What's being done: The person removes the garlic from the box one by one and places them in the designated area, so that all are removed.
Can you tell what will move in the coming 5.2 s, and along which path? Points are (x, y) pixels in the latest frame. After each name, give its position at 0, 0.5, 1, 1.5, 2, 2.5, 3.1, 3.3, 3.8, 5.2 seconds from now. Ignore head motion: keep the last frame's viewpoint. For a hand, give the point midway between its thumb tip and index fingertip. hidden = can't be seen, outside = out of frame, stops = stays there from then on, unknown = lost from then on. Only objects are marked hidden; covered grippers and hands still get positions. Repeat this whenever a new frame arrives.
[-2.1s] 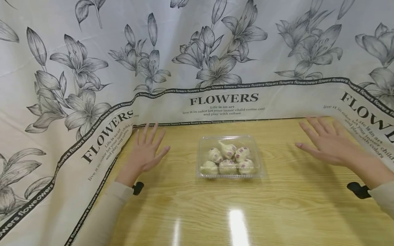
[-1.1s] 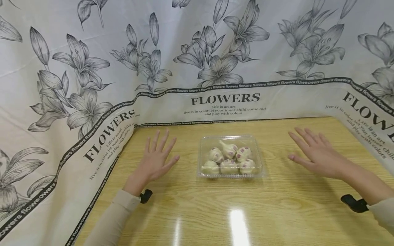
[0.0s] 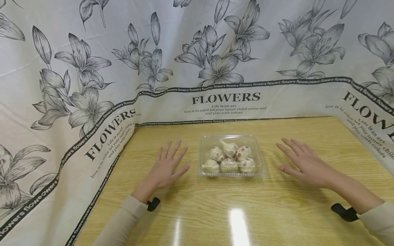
left hand: (194, 156) (197, 159) (201, 166) (204, 169) (205, 171) (205, 173) (205, 173) (205, 174) (204, 173) (204, 170)
right hand: (283, 154) (279, 159) (274, 167) (271, 169) (271, 170) (270, 172) stops

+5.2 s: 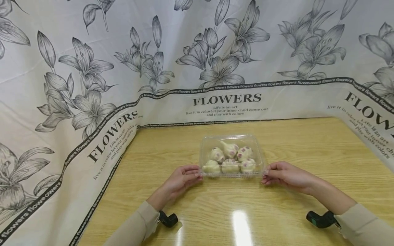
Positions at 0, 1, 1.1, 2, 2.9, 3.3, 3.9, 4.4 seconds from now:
left hand: (206, 171) (207, 175) (206, 176) (205, 175) (204, 156) (206, 155) stops
right hand: (269, 174) (269, 177) (269, 177) (268, 176) (253, 153) (248, 154) (246, 156) (244, 158)

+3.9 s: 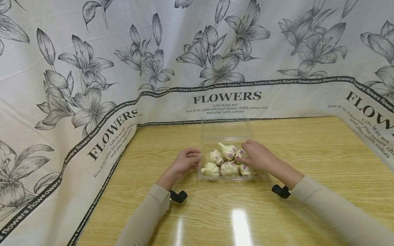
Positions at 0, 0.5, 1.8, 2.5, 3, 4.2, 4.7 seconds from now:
purple-streaked garlic bulb: (242, 155) (240, 155) (253, 143) (266, 141) (270, 139) stops
right hand: (246, 155) (243, 157) (258, 142) (269, 139) (274, 137) stops

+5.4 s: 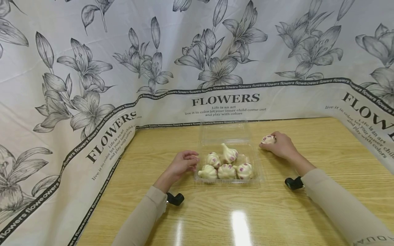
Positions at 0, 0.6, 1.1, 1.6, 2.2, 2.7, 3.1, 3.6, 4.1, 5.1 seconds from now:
purple-streaked garlic bulb: (244, 172) (244, 172) (244, 172) (244, 172) (244, 172) (244, 172) (244, 172) (243, 170) (242, 170) (244, 161)
right hand: (271, 140) (272, 140) (277, 141) (276, 148) (263, 159) (255, 166) (250, 169) (248, 169) (246, 170) (250, 162)

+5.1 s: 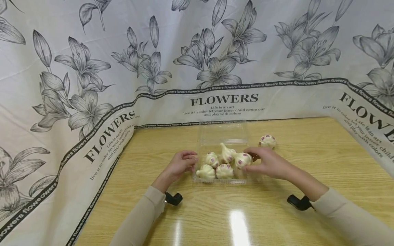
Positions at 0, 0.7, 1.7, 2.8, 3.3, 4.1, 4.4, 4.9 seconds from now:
purple-streaked garlic bulb: (243, 161) (255, 153) (277, 144) (292, 137) (292, 139) stops
right hand: (248, 161) (259, 152) (282, 144) (295, 136) stops

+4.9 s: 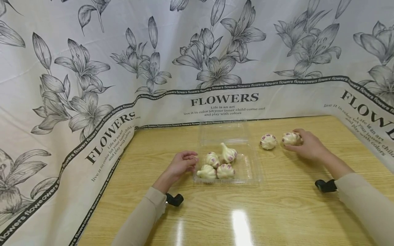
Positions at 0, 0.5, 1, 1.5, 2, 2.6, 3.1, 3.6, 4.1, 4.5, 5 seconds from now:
right hand: (295, 138) (301, 137) (289, 139) (273, 147) (258, 157) (243, 165) (233, 168) (227, 171) (232, 172) (237, 174) (237, 170)

